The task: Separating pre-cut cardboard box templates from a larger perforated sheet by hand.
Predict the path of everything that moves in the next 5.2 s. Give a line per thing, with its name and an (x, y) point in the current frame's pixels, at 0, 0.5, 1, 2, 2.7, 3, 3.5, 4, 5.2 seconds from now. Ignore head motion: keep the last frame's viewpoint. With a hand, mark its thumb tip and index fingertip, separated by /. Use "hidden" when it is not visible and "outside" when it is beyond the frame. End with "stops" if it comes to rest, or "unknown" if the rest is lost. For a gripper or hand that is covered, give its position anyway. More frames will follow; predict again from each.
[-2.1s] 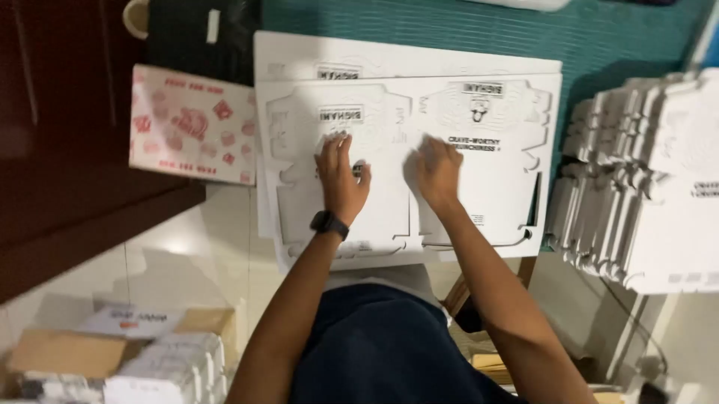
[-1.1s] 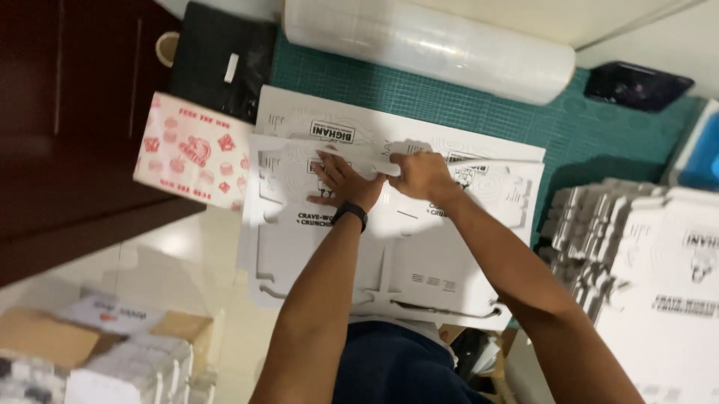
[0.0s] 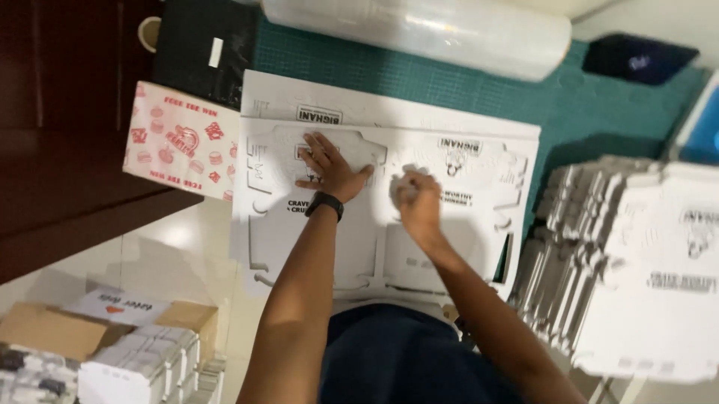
left hand: (370, 166)/(317, 135) (377, 188)/(320, 144) (375, 185)/(320, 139) (369, 220)/(326, 165) (362, 215)/(331, 165) (371, 241)/(340, 179) (363, 240)/(343, 178) (365, 240)/(343, 176) (249, 219)/(248, 193)
right hand: (400, 187)/(402, 178) (380, 182)/(393, 173) (372, 195)/(382, 190) (380, 212)/(389, 197) (375, 222)/(389, 220) (373, 223)/(386, 223) (377, 217)/(375, 222) (400, 210)/(396, 225) (370, 232)/(391, 225)

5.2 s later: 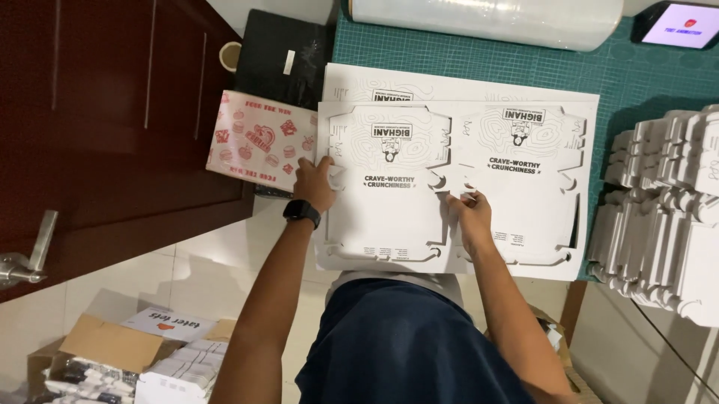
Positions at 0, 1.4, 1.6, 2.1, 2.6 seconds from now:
white cardboard sheet border with two cut-out windows: (454, 180) (446, 177) (457, 174) (458, 173) (477, 176)
left hand: (332, 190)/(331, 166) (327, 185)/(335, 157) (337, 190)/(340, 145) (333, 181)/(337, 144) (334, 200)/(340, 158)
right hand: (446, 198)/(463, 194) (416, 243)/(388, 200) (420, 244)/(391, 201) (530, 211)/(526, 196) (593, 192)/(588, 166)

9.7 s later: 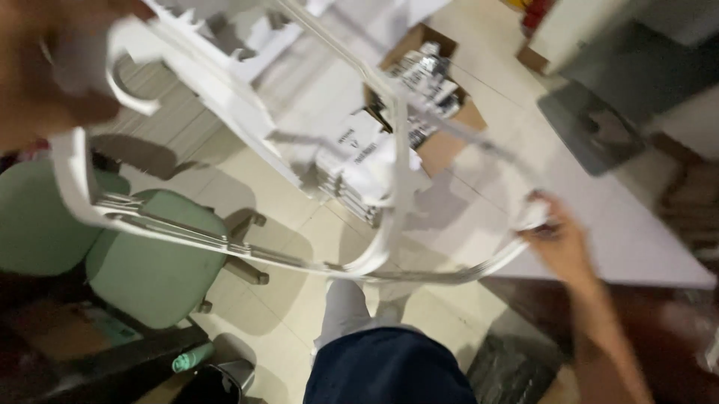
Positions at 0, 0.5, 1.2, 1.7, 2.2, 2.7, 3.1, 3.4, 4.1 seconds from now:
white cardboard sheet border with two cut-out windows: (393, 107) outside outside outside outside outside outside outside outside
right hand: (518, 233)/(531, 199) outside outside outside outside outside outside outside outside

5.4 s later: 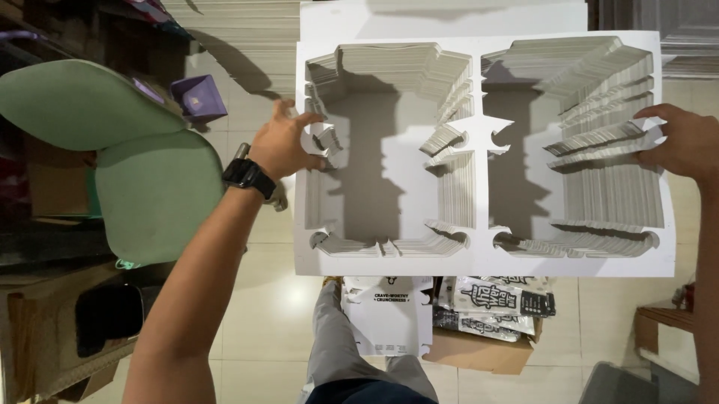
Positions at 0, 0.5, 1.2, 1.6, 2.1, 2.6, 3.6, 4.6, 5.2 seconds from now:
white cardboard sheet border with two cut-out windows: (481, 132) (484, 130) (465, 128) (454, 123) (446, 122) (452, 125) (457, 124) (460, 121) (484, 132)
left hand: (325, 169)/(321, 121) (319, 164)/(322, 120) (325, 155)/(321, 136) (324, 145)/(323, 137) (329, 148)/(325, 142) (326, 145)/(323, 142) (324, 149)/(319, 138) (313, 160)/(312, 95) (470, 111)/(504, 73)
right hand: (630, 155)/(641, 118) (635, 163)/(637, 115) (324, 231)/(320, 222) (321, 228)/(321, 226) (317, 227)/(317, 231) (322, 227)/(322, 233) (319, 226)/(318, 230) (308, 227)/(307, 214) outside

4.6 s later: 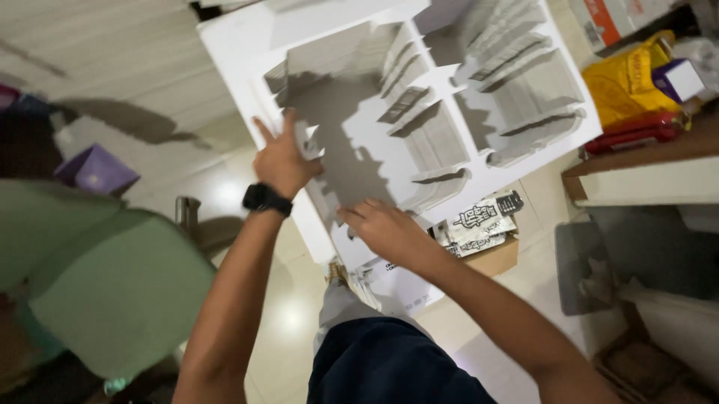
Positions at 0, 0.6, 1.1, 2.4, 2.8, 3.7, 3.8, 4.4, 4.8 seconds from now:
white cardboard sheet border with two cut-out windows: (440, 81) (439, 85) (425, 82) hidden hidden hidden hidden hidden hidden
left hand: (321, 170)/(292, 112) (423, 72)/(435, 30) (415, 70)/(418, 44) unknown
right hand: (351, 228)/(344, 217) (467, 364)/(483, 352) outside/(442, 403) outside outside outside outside outside outside

